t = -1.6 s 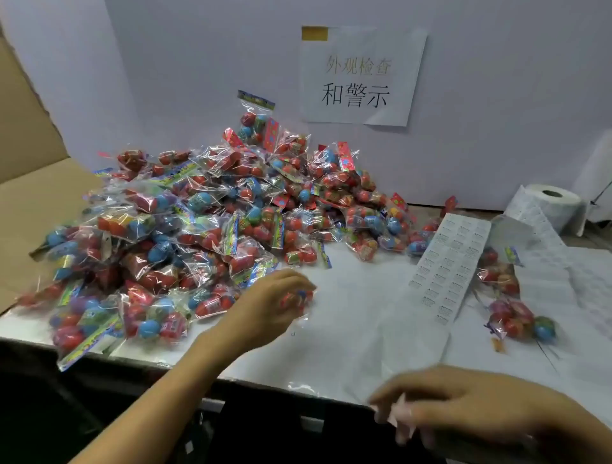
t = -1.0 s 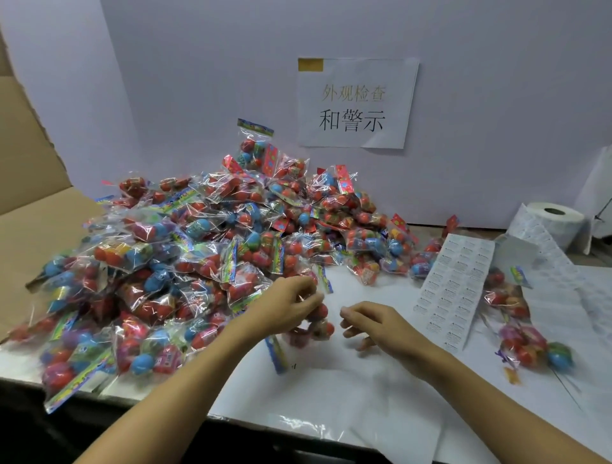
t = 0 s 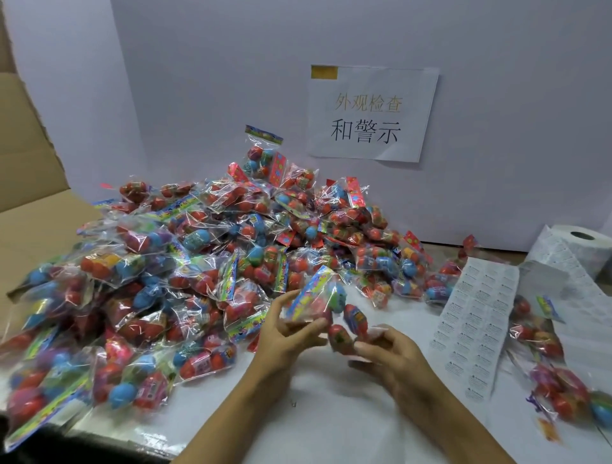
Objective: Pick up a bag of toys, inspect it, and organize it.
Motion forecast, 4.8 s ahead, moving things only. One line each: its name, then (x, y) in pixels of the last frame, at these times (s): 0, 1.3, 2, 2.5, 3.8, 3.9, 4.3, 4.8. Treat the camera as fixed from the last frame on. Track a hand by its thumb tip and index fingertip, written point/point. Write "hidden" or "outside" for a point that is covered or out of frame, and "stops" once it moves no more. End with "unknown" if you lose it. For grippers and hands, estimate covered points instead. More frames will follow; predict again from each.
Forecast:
clear bag of red and blue toy eggs: (335, 314) (345, 348) (348, 342) (362, 335) (350, 344) (349, 344) (340, 324) (349, 321)
left hand: (330, 326)/(308, 294) (327, 319)/(333, 328) (328, 330)/(330, 328) (312, 325)/(318, 333) (343, 334)/(340, 335) (344, 333)/(340, 335) (337, 334)/(330, 326) (326, 325)/(326, 314)
right hand: (352, 349)/(363, 343) (366, 330)/(352, 330) (375, 324)/(363, 323) (388, 315)/(376, 313) (374, 322)/(361, 321) (373, 322)/(361, 321) (349, 342)/(356, 328) (354, 338)/(354, 327)

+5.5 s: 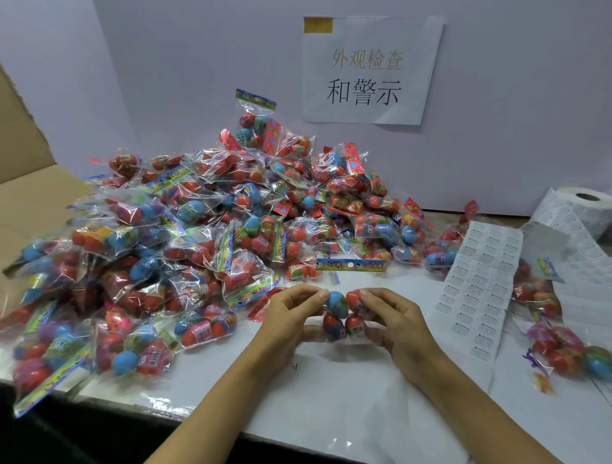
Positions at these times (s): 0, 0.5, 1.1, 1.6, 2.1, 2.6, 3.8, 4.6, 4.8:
clear bag of red and blue toy eggs: (345, 305) (345, 305) (343, 296) (346, 294) (343, 309) (330, 290) (345, 312) (344, 315) (346, 320)
left hand: (330, 293)/(333, 299) (329, 292)/(332, 300) (330, 290)/(330, 290) (328, 289)/(322, 283) (335, 299)/(332, 298) (325, 288)/(321, 285) (337, 305)/(342, 302) (343, 315)/(335, 294) (345, 318)/(343, 298)
right hand: (358, 292)/(349, 294) (358, 292)/(348, 293) (356, 302)/(359, 287) (361, 303)/(353, 290) (356, 296)/(346, 299) (345, 315)/(342, 297) (371, 289)/(362, 282) (355, 294)/(342, 301) (361, 292)/(348, 296)

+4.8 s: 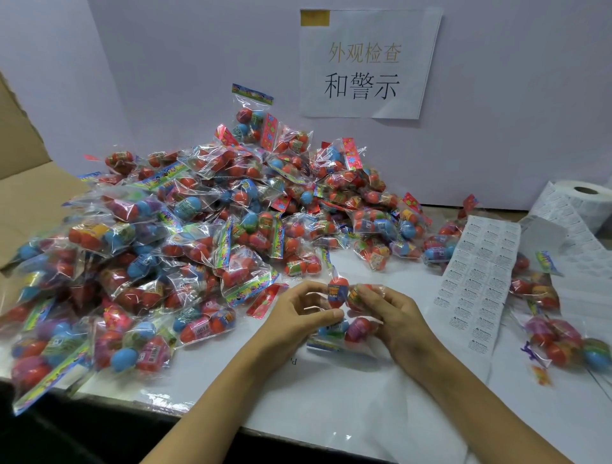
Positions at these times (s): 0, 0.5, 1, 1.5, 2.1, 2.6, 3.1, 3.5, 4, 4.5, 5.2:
clear bag of red and blue toy eggs: (345, 315) (341, 334) (339, 326) (341, 309) (339, 327) (337, 325) (335, 314) (340, 261) (327, 291) (339, 323) (336, 304)
left hand: (344, 313)/(341, 294) (333, 296)/(334, 307) (324, 284)/(336, 288) (328, 282)/(340, 282) (331, 284)/(338, 294) (327, 286)/(330, 299) (328, 285)/(330, 284) (317, 274)/(332, 279) (326, 275)/(332, 276) (338, 296)/(340, 308) (329, 291)/(305, 266)
right hand: (360, 286)/(347, 291) (348, 301)/(338, 304) (351, 298)/(345, 291) (336, 313)/(344, 283) (354, 300)/(336, 304) (357, 287)/(342, 289) (362, 288)/(353, 283) (358, 293)/(351, 285) (354, 291)/(347, 314) (346, 299)/(349, 314) (363, 288)/(358, 278)

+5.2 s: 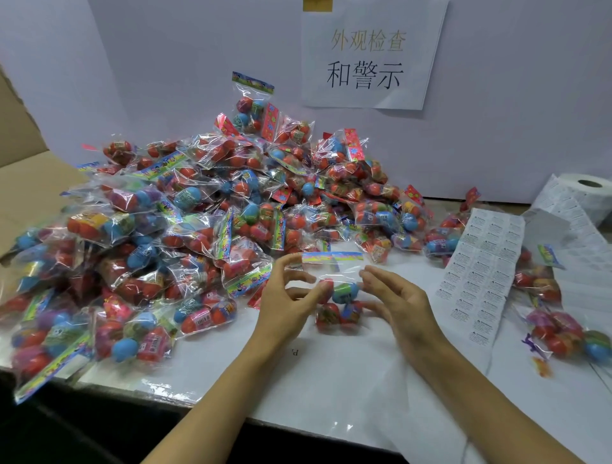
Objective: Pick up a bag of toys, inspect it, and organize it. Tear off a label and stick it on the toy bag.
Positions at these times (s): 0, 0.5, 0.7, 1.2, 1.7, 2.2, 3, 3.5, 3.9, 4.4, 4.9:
clear bag of red and blue toy eggs: (338, 296) (324, 289) stops
long white strip of printed labels: (476, 288) (476, 288) (476, 288) (477, 272) (474, 269) (442, 264) (438, 270) (433, 283) (432, 270) stops
left hand: (331, 282)/(306, 257) (366, 301)/(363, 301) (414, 308)/(385, 320) (437, 339)/(413, 326) (442, 330)/(421, 314) (408, 310)/(403, 278) (400, 325)/(394, 290) (396, 348)/(397, 309) (401, 322)/(395, 283) (404, 322)/(393, 286) (399, 324)/(392, 282)
right hand: (366, 279)/(360, 270) (410, 254)/(380, 270) (463, 242)/(421, 256) (524, 238)/(470, 245) (493, 241)/(462, 252) (432, 279)/(429, 265) (420, 310)/(418, 307) (415, 318)/(411, 301) (412, 316)/(417, 317) (412, 322)/(408, 308) (411, 318)/(415, 314)

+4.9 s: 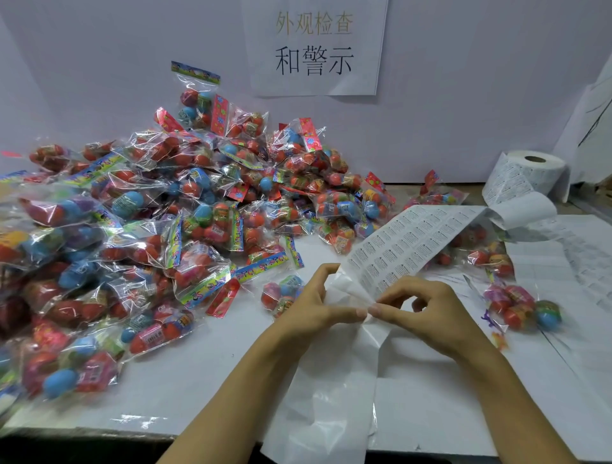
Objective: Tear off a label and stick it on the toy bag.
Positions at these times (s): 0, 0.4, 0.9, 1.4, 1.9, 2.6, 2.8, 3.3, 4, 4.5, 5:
clear bag of red and blue toy eggs: (278, 291) (278, 291) (278, 291) (278, 291) (273, 301) (305, 295) (299, 289) (311, 282) (279, 261) (274, 260) (273, 259)
long white strip of printed labels: (386, 263) (387, 261) (421, 276) stops
small white sticker label: (375, 307) (387, 297) (364, 271) (307, 260) (340, 225) (378, 222) (373, 220) (393, 218) (310, 269) (305, 272) (304, 273)
left hand: (363, 316)/(354, 274) (370, 311)/(350, 265) (342, 263)/(359, 281) (301, 260)/(311, 261) (278, 278)/(265, 277) (300, 272)/(298, 271) (296, 275)/(296, 277) (321, 303)/(316, 275) (300, 279)/(290, 254) (294, 271)/(287, 253) (299, 277)/(283, 254)
right hand: (373, 309)/(377, 304) (386, 295)/(387, 304) (369, 269)/(379, 269) (311, 263)/(317, 263) (324, 264)/(334, 235) (325, 269)/(364, 222) (314, 273)/(359, 221) (331, 260)/(382, 219) (316, 276)/(318, 281) (312, 280)/(312, 283) (308, 279)/(314, 287)

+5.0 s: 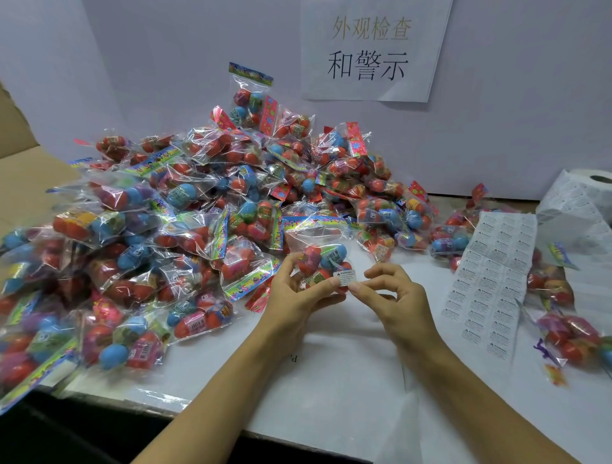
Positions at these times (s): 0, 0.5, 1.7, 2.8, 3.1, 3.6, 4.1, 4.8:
small white sticker label: (345, 277) (345, 281) (346, 281) (349, 288) (350, 291) (342, 288) (345, 293) (351, 290)
left hand: (341, 282)/(324, 257) (352, 283)/(337, 255) (341, 284)/(332, 257) (349, 289)/(339, 257) (351, 295)/(336, 257) (334, 283)/(331, 258) (341, 284)/(334, 262) (322, 261)/(319, 261)
right hand: (349, 285)/(355, 293) (355, 278)/(357, 278) (355, 281)/(350, 284) (355, 278)/(353, 289) (358, 281)/(355, 290) (346, 289)/(346, 287) (351, 283)/(350, 296) (364, 283)/(359, 286)

